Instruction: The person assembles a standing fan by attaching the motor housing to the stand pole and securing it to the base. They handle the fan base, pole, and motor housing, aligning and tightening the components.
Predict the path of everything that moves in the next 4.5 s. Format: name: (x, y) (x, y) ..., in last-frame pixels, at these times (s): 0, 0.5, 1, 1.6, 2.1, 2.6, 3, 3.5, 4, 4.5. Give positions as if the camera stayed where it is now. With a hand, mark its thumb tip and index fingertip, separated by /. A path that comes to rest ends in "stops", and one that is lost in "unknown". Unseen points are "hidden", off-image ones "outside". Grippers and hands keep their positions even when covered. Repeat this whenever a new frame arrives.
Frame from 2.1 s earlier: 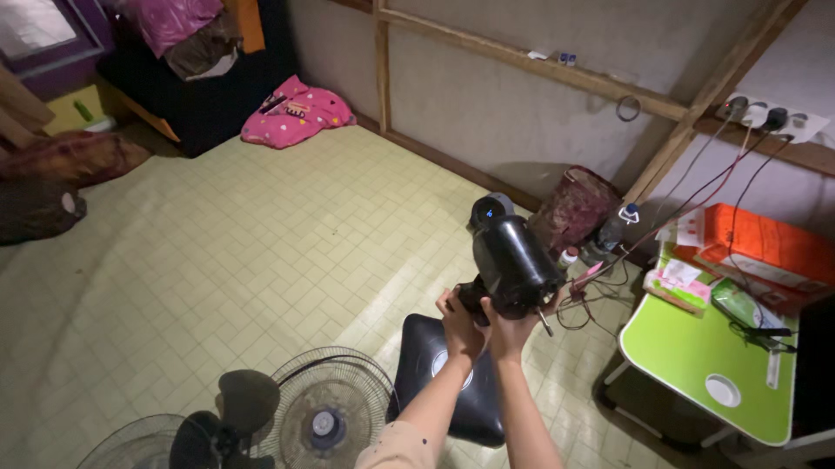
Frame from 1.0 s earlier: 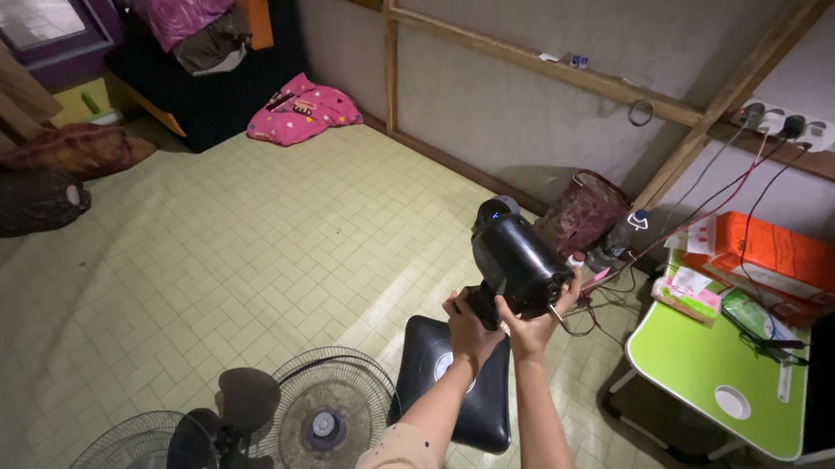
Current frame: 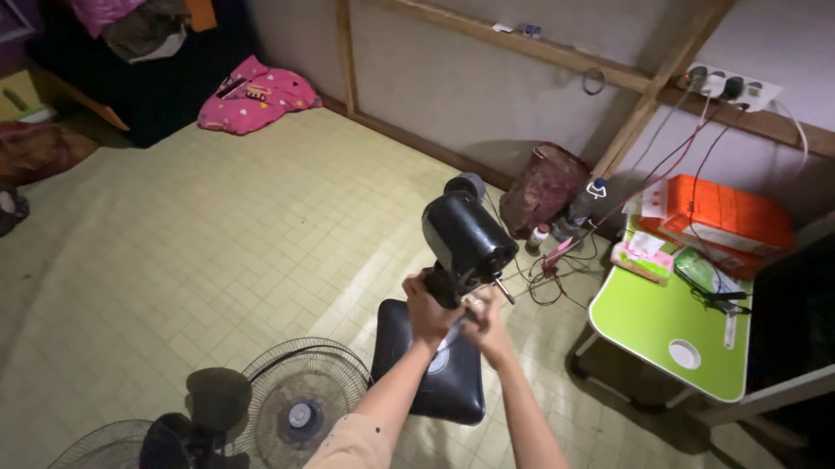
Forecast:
black fan motor housing: (466, 241) (459, 234) (456, 233) (465, 241) (464, 241) (454, 237) (457, 239) (447, 236) (464, 243) (467, 242)
left hand: (464, 301)/(426, 270) (459, 299)/(425, 272) (460, 300)/(422, 269) (466, 308)/(430, 268) (443, 312)/(447, 274) (449, 309)/(437, 268) (466, 310)/(420, 264) (464, 300)/(417, 271) (454, 308)/(430, 258) (462, 304)/(429, 263)
right hand: (459, 327)/(487, 283) (437, 309)/(438, 302) (433, 311)/(437, 305) (434, 317)/(440, 310) (431, 321)/(440, 310) (430, 319)/(437, 308) (434, 313)/(438, 308) (441, 311)/(434, 308) (427, 317)/(438, 313) (433, 310)/(440, 306)

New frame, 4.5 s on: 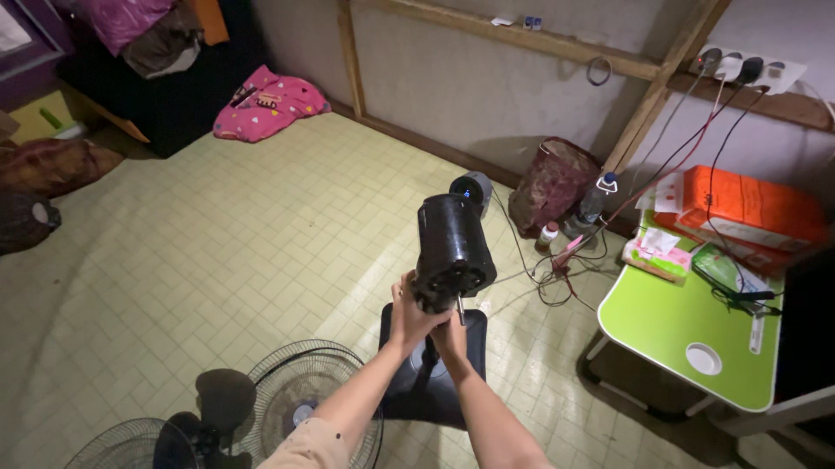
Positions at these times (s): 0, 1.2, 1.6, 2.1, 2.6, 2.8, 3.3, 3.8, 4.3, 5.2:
black fan motor housing: (454, 248) (454, 251) (464, 247) (510, 220) (504, 274) (502, 301) (513, 308) (521, 324) (527, 377) (528, 373)
black fan stand pole: (432, 349) (434, 343) (437, 345) (436, 333) (424, 334) (424, 334) (424, 334) (435, 324) (433, 325) (429, 329)
left hand: (450, 311)/(416, 270) (453, 314)/(429, 276) (468, 306)/(430, 269) (463, 288)/(434, 230) (426, 308)/(426, 251) (421, 304)/(441, 254) (443, 296)/(438, 234) (454, 340)/(428, 300) (445, 330)/(430, 313) (437, 337)/(429, 321)
right hand: (428, 317)/(435, 313) (427, 353)/(430, 345) (430, 349)/(437, 343) (434, 350)/(450, 329) (600, 308)/(552, 270) (565, 313)/(524, 298) (563, 329)/(527, 312) (559, 349)/(534, 326) (556, 404)/(544, 384) (560, 397)/(549, 381)

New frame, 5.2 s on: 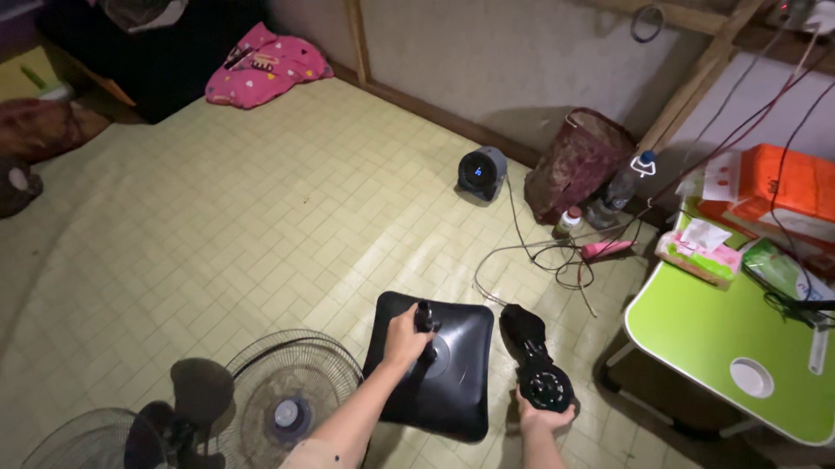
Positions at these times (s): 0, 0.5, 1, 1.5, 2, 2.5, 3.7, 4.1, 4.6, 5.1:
black fan motor housing: (539, 373) (519, 386) (519, 391) (503, 406) stops
black square fan base: (428, 363) (428, 363) (416, 362) (401, 370) (374, 398) (375, 399) (377, 391) stops
black fan stand pole: (425, 323) (419, 323) (421, 314) (395, 334) (363, 345) (375, 346) (386, 336) (389, 333) stops
left hand: (434, 333)/(426, 314) (439, 332)/(421, 311) (433, 312)/(427, 308) (407, 319)/(404, 315) (379, 352)/(366, 317) (391, 337)/(377, 330) (391, 340)/(383, 343) (398, 337)/(397, 342) (388, 335)/(400, 345) (395, 331)/(411, 336)
right hand: (576, 404)/(563, 383) (545, 412)/(536, 385) (517, 380)/(525, 405) (431, 318)/(434, 295) (366, 342)/(360, 314) (364, 338)/(361, 325) (383, 326)/(384, 312) stops

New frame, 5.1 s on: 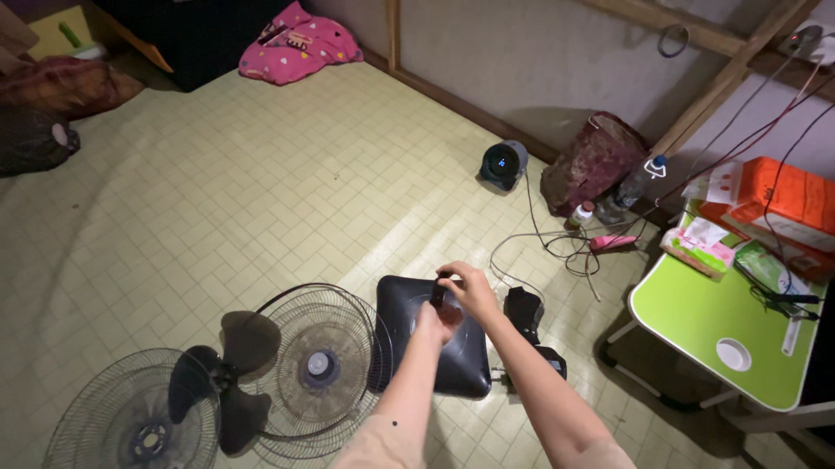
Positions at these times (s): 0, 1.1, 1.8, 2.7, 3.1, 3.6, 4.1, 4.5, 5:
left hand: (432, 296)/(446, 301) (444, 296)/(431, 296) (430, 285)/(438, 287) (432, 306)/(429, 304) (441, 287)/(435, 270) (448, 284)/(442, 276) stops
right hand: (440, 282)/(439, 271) (442, 282)/(441, 271) (438, 273)/(442, 264) (439, 289)/(444, 276) (443, 299)/(447, 273) (439, 295)/(443, 280) (436, 303)/(453, 280) (447, 309)/(440, 311) (440, 298)/(439, 296)

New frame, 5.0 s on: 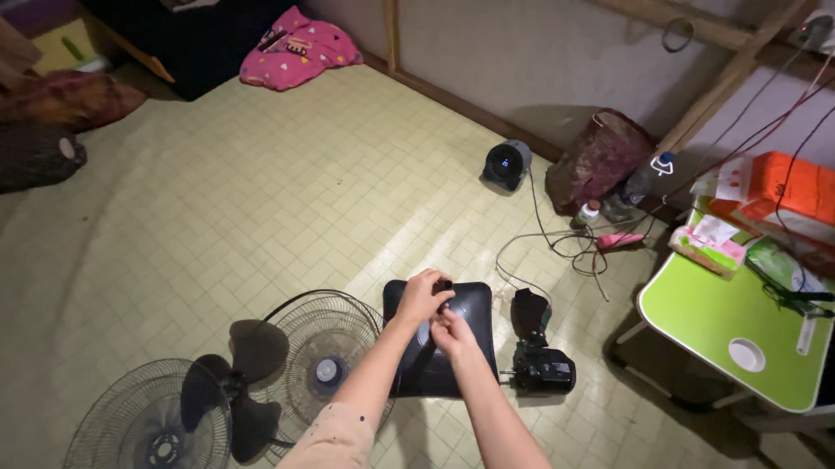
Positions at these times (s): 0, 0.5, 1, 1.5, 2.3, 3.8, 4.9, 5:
black fan stand pole: (441, 300) (440, 299) (441, 300) (439, 301) (440, 304) (439, 307) (446, 283) (447, 279)
left hand: (452, 294)/(448, 280) (452, 294)/(448, 280) (453, 294)/(448, 281) (451, 294)/(448, 280) (448, 297)/(448, 284) (448, 294)/(446, 279) (464, 257)/(452, 246) (465, 249)/(453, 238)
right hand: (444, 302)/(443, 301) (455, 310)/(444, 307) (455, 312)/(445, 309) (454, 308)/(446, 306) (446, 303)/(449, 302) (443, 324)/(453, 316) (436, 299)/(447, 285) (436, 298)/(447, 284)

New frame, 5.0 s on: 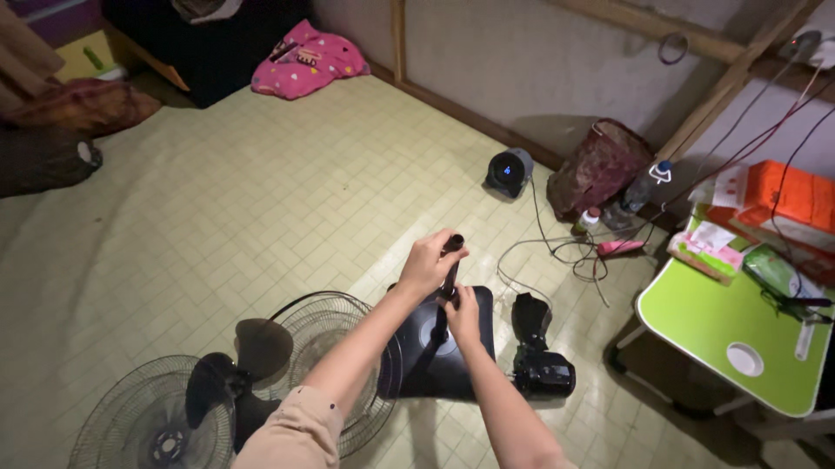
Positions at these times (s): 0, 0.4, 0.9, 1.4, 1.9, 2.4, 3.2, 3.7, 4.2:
small black locking knob: hidden hidden hidden hidden hidden (452, 326) (424, 334) (410, 341) (385, 336)
left hand: (468, 250)/(457, 239) (473, 234)/(463, 225) (467, 247)/(461, 236) (464, 259)/(461, 251) (431, 292)/(427, 281) (426, 323)/(432, 322) (439, 332)/(430, 320) (403, 329)/(408, 327) (383, 338)/(380, 332)
right hand: (440, 300)/(450, 286) (440, 299)/(451, 286) (439, 302)/(452, 290) (440, 299)/(452, 286) (472, 311)/(466, 317) (467, 311)/(458, 315) (469, 322)/(454, 322) (468, 326)/(438, 322) (455, 327)/(420, 322)

